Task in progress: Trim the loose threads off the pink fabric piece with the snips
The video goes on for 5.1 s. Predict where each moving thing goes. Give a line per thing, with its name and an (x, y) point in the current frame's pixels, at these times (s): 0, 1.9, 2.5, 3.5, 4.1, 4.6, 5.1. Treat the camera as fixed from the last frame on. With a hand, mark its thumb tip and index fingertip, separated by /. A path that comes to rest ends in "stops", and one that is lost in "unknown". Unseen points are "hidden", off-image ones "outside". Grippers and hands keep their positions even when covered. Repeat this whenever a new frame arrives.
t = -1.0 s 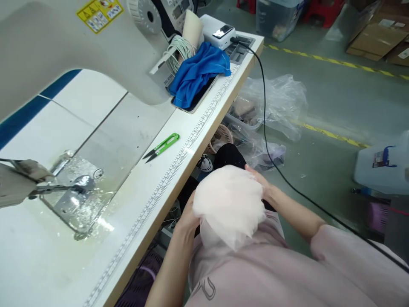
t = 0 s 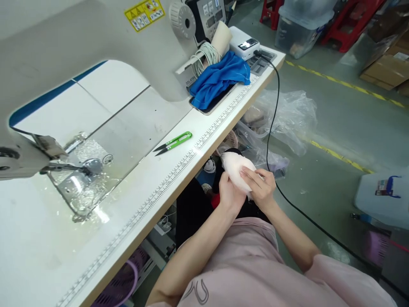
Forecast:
pale pink fabric bundle: (238, 171) (197, 217) (224, 199) (221, 192) (232, 185) (207, 185) (232, 196)
thin white elastic band: hidden (169, 148) hidden hidden (251, 179) (248, 184) (262, 194)
left hand: (234, 169)/(242, 165) (181, 216)/(197, 203) (222, 194)/(230, 187) (217, 191)/(228, 182) (229, 190)/(234, 185) (204, 186)/(213, 179) (229, 200)/(230, 190)
right hand: (246, 179)/(239, 174) (162, 157)/(180, 151) (219, 199)/(225, 184) (239, 174)/(230, 163) (260, 170)/(247, 155) (257, 191)/(268, 195) (257, 191)/(250, 179)

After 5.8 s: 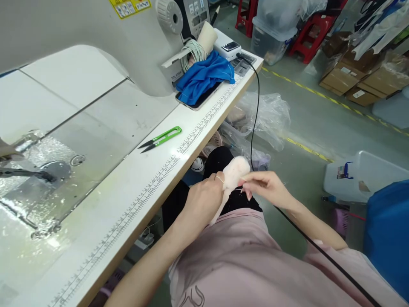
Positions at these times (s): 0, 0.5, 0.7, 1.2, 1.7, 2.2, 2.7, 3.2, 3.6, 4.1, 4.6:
pale pink fabric bundle: (231, 179) (233, 203) (232, 202) (215, 199) (214, 189) (233, 180) (249, 185) (270, 172) (268, 163) (267, 175) (266, 178)
clear plastic bag with lilac fabric: (253, 158) (253, 158) (253, 158) (253, 158) (249, 160) (264, 170) (262, 169) (267, 165) (269, 166) (279, 157) (278, 161)
left hand: (218, 184)/(219, 185) (225, 208)/(232, 202) (227, 208)/(223, 202) (222, 201)/(212, 199) (219, 189)/(211, 192) (241, 180)/(232, 180) (248, 190)/(245, 186) (261, 175)/(262, 171) (265, 167)/(264, 160) (272, 178)/(272, 177) (265, 188)/(263, 185)
right hand: (243, 186)/(236, 186) (246, 188)/(237, 179) (248, 186)/(243, 179) (251, 149)/(250, 148) (248, 168)/(249, 167) (272, 177)/(273, 175) (263, 168)/(265, 167) (291, 174)/(298, 178) (298, 176)/(304, 178) (318, 175)/(314, 170) (323, 186)/(316, 177)

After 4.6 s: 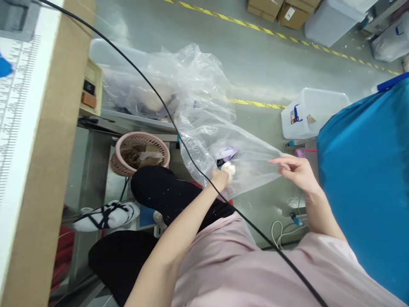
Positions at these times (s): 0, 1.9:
clear plastic bag with lilac fabric: (229, 153) (247, 174)
right hand: (280, 170)/(270, 163) (280, 203)/(278, 201)

